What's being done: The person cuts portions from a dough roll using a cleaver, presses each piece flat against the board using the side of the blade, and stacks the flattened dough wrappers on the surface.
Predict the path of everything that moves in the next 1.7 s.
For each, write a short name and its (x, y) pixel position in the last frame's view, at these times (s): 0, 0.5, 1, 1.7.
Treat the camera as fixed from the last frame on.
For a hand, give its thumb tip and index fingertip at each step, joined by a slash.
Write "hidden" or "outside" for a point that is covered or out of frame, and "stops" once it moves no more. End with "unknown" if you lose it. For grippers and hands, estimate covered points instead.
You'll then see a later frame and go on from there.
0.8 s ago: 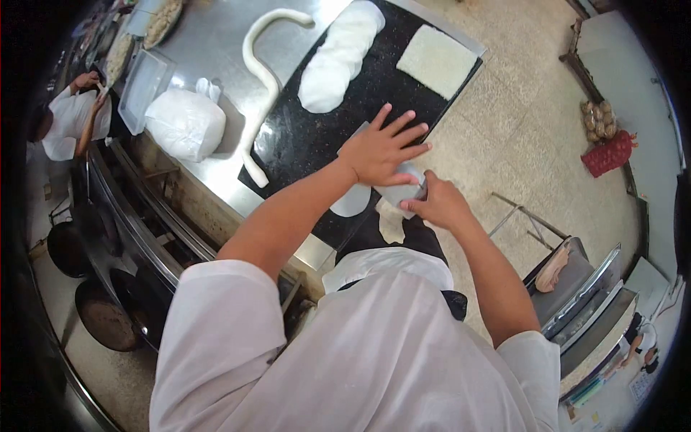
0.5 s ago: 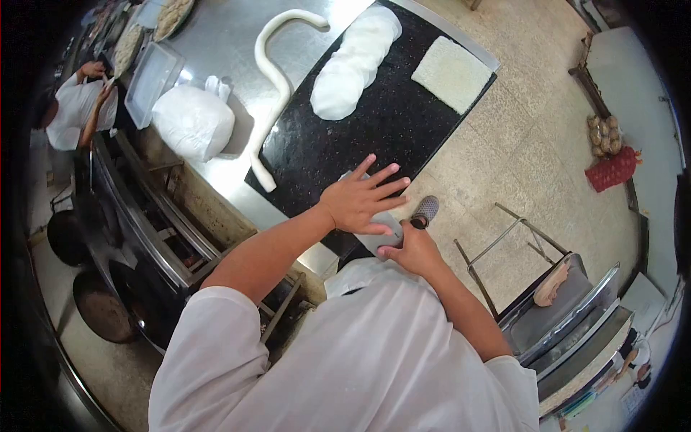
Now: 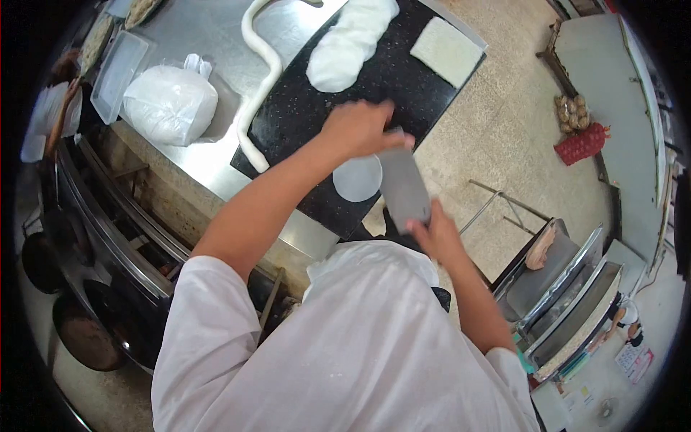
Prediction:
steel cleaver: (404, 186) (359, 136) (407, 139) (332, 138)
thin round dough wrapper: (357, 177) (355, 175) (328, 80) hidden
left hand: (403, 143)/(383, 118) (360, 163)/(356, 150) (313, 77)/(302, 63) (257, 169)/(245, 172)
right hand: (410, 220)/(428, 203) (390, 177)/(403, 166) (446, 170)/(450, 162) (376, 165)/(381, 163)

